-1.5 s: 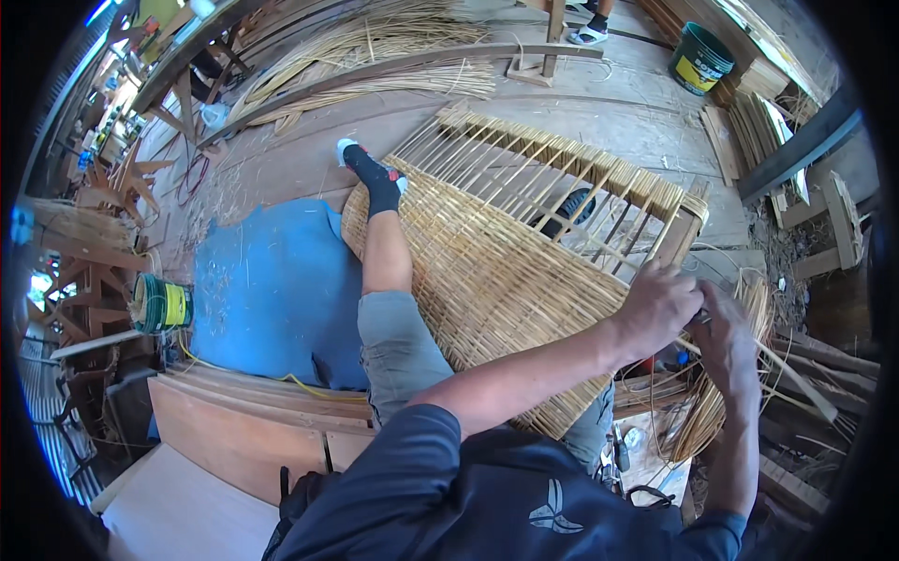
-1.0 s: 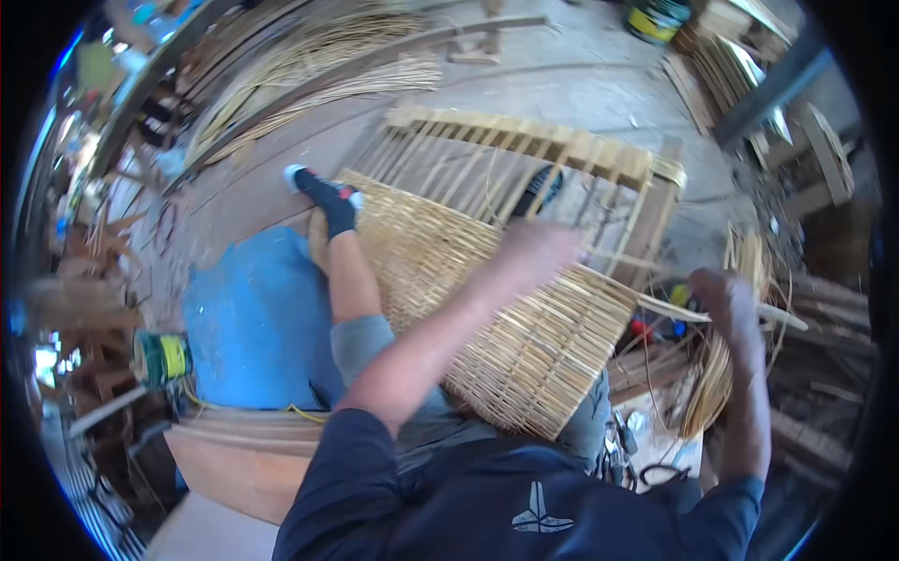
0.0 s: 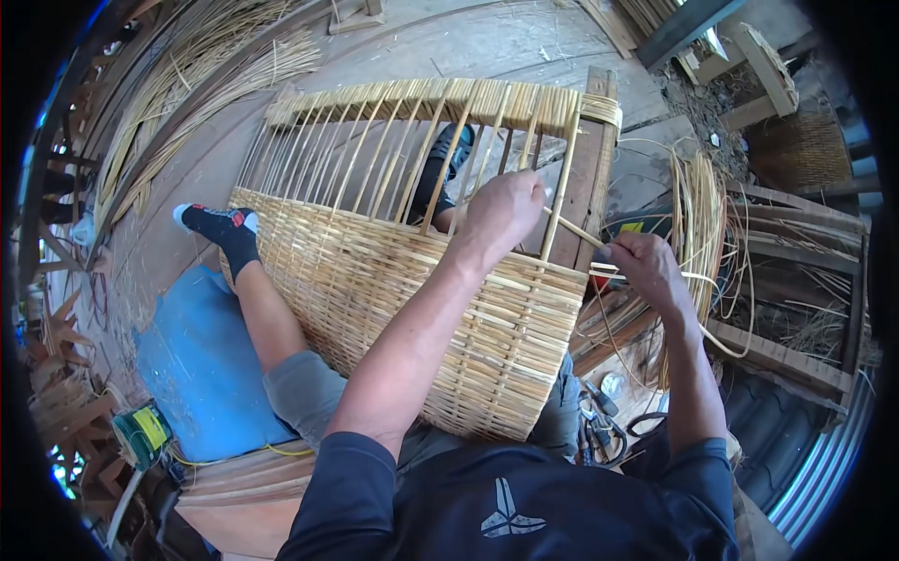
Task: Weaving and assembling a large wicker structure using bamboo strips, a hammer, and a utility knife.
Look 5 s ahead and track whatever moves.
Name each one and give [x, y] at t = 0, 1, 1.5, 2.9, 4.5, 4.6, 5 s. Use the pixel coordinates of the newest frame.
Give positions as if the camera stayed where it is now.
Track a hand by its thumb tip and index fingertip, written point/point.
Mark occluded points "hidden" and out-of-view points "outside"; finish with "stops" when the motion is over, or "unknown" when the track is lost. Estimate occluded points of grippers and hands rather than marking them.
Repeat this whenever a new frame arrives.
long bamboo strip: [573, 229] [541, 225] [530, 217] [463, 190] [364, 186] [337, 179] [409, 189]
left hand: [535, 193]/[534, 188] [458, 188]/[463, 171] [439, 184]/[412, 188] [366, 181]/[352, 181] [207, 198]/[204, 202] [129, 245]/[128, 248] [285, 196]/[280, 184]
right hand: [609, 249]/[621, 259] [632, 273]/[632, 270] [654, 262]/[661, 269] [621, 216]/[629, 218] [669, 248]/[668, 221] [682, 262]/[684, 240] [752, 290]/[753, 271]

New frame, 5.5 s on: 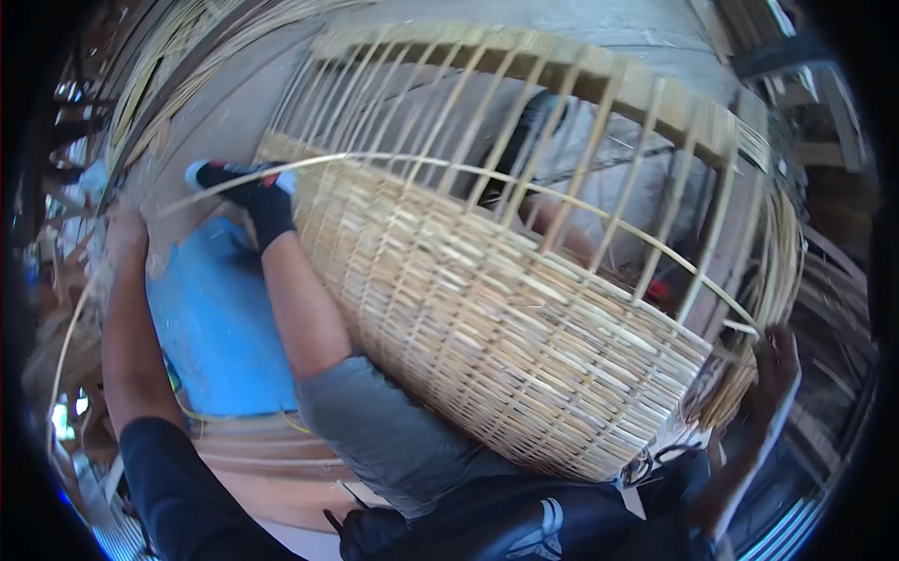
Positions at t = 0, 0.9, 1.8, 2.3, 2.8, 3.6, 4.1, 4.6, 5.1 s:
woven wicker panel on wooden frame: [499, 245] [499, 245] [499, 245] [488, 225] [491, 238] [480, 259] [513, 257] [519, 266] [515, 265]
long bamboo strip: [471, 170] [617, 242] [622, 248] [746, 338] [712, 326] [502, 190] [486, 212] [483, 225] [494, 216]
left hand: [139, 216]/[135, 217] [299, 153]/[294, 145] [337, 162]/[333, 135] [720, 337]/[709, 321] [690, 312]/[673, 313] [404, 185]/[394, 159] [281, 160]/[266, 172] [283, 134]/[270, 143] [308, 138]/[295, 153]
right hand: [765, 343]/[775, 324] [757, 348]/[761, 339] [671, 337]/[664, 321] [657, 355]/[670, 311] [644, 360]/[678, 314] [657, 357]/[685, 323] [671, 365]/[695, 324] [656, 374]/[699, 331] [668, 368]/[708, 332]

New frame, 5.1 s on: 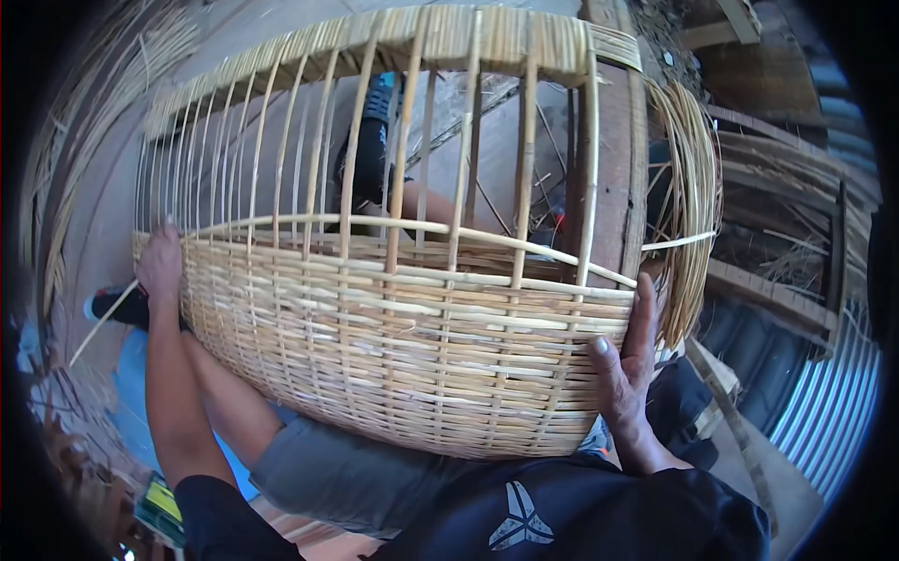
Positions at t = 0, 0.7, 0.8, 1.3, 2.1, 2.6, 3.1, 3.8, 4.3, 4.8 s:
woven wicker panel on wooden frame: [400, 273] [401, 284] [418, 292] [434, 285] [474, 293] [486, 280] [447, 277] [334, 262] [331, 273] [370, 265]
long bamboo strip: [372, 220] [373, 234] [408, 241] [418, 253] [474, 255] [410, 250] [372, 241] [298, 219] [295, 259] [330, 257]
hammer: [654, 405] [654, 405] [654, 405] [654, 405] [654, 405] [654, 405] [607, 413] [638, 376] [654, 345] [636, 343]
left hand: [168, 221]/[165, 238] [516, 277]/[502, 212] [569, 314]/[543, 238] [560, 293]/[556, 249] [579, 287]/[585, 279] [534, 242]/[520, 206] [498, 235]/[470, 244] [211, 266]/[207, 254] [146, 251]/[145, 250] [163, 245]/[161, 252]
right hand: [601, 338]/[638, 276] [576, 332]/[628, 263] [562, 331]/[616, 259] [606, 301]/[611, 270] [609, 292]/[611, 284] [631, 361]/[629, 353] [584, 403]/[588, 394] [617, 403]/[599, 400] [640, 368]/[608, 377] [625, 372]/[617, 371]

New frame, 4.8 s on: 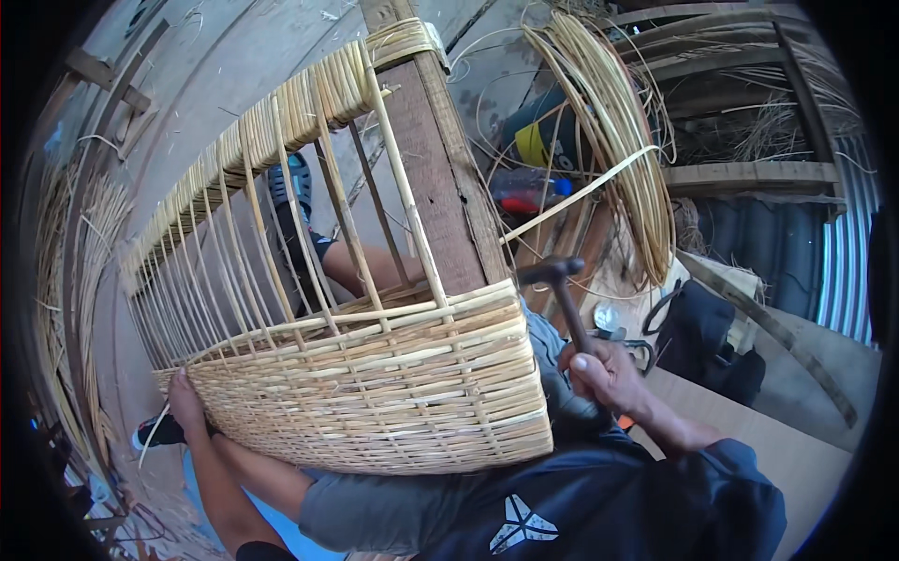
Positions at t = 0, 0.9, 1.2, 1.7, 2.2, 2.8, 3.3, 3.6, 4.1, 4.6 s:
woven wicker panel on wooden frame: [358, 316] [430, 320] [420, 306] [392, 338] [348, 349] [330, 325] [332, 303] stops
long bamboo strip: [323, 323] [313, 335] [313, 335] [313, 335] [313, 335] [256, 321] [263, 295] [250, 308] [233, 320] [209, 340]
hammer: [573, 320] [606, 380] [599, 376] [607, 366] [607, 366] hidden hidden hidden hidden hidden
utility knife: [667, 332] [667, 332] [667, 332] [665, 342] [662, 364] [506, 214] [298, 141] [244, 197] [204, 329] [196, 382]
left hand: [181, 370]/[184, 375] [482, 239]/[446, 182] [473, 260]/[426, 195] [475, 376]/[426, 335] [544, 386]/[521, 358] [230, 355]/[218, 344] [194, 359]/[184, 356] [187, 353]/[190, 363] [188, 353]/[178, 354] [189, 355]/[177, 352]
right hand: [581, 350]/[583, 346] [604, 389]/[613, 383] [604, 387]/[607, 381] [622, 338]/[615, 320] [642, 350]/[637, 337] [561, 170]/[522, 154] [364, 138]/[400, 182] [284, 188]/[309, 204] [214, 290]/[242, 311] [205, 344]/[228, 341]

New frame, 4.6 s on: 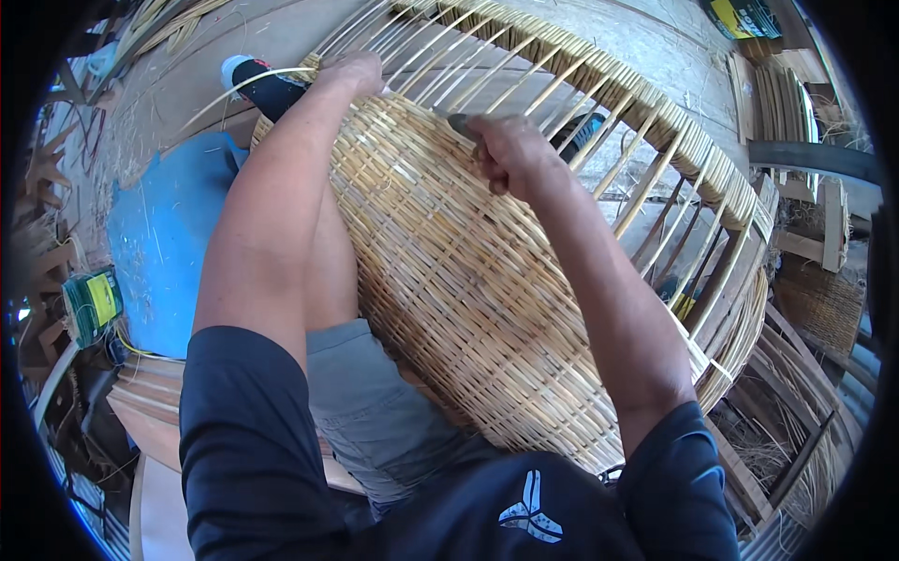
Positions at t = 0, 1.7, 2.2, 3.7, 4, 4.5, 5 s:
woven wicker panel on wooden frame: [506, 224] [523, 216] [508, 223] [562, 213] [550, 205] [538, 200] [530, 202]
long bamboo strip: [421, 112] [489, 147] [525, 179] [543, 187] stops
long bamboo strip: [681, 320] [681, 320] [681, 320] [681, 320] [668, 320] [690, 344] [697, 395]
utility knife: [464, 126] [638, 153] [702, 245] hidden [593, 470] stops
left hand: [382, 91]/[369, 75] [480, 151]/[478, 127] [559, 223]/[548, 183] [661, 368]/[692, 331] [663, 366]/[693, 329] [664, 367]/[691, 331] [739, 483]/[769, 474]
right hand: [472, 120]/[489, 148] [632, 166]/[630, 189] [691, 260]/[696, 286] [700, 391]/[686, 365] [671, 308]/[664, 308] [768, 450]/[769, 446] [845, 400]/[839, 393]

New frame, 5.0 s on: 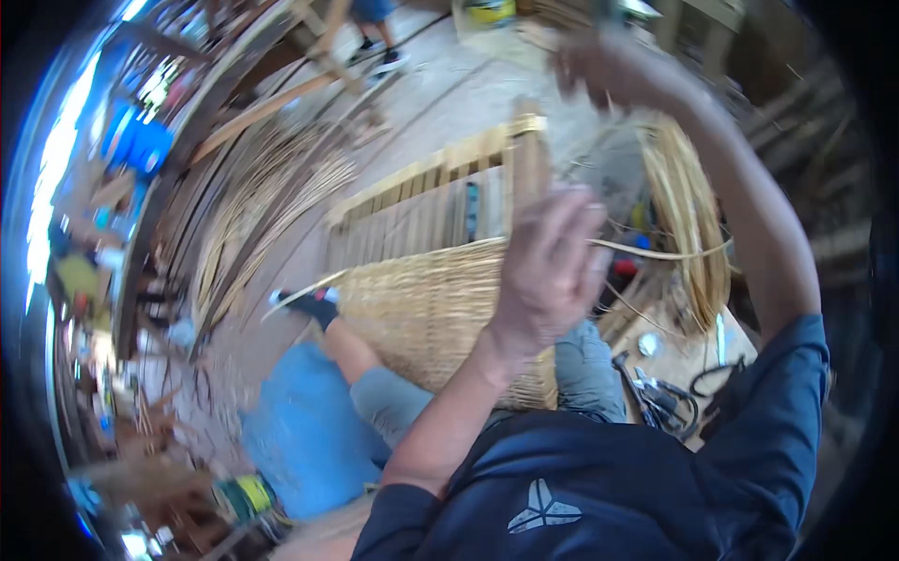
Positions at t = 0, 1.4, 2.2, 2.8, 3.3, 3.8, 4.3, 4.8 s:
long bamboo strip: [660, 254] [380, 280] [599, 209] [592, 219] [552, 316] [550, 342] [524, 376] [515, 404]
utility knife: [661, 399] [661, 399] [661, 399] [691, 384] [556, 386] [560, 381] [524, 406] [569, 388]
left hand: [600, 255]/[597, 211] [364, 321]/[373, 316] [332, 155]/[337, 129] [426, 276]/[433, 281] [501, 372]/[496, 376] [496, 378]/[495, 376] [495, 403]/[492, 402] [470, 435]/[472, 431]

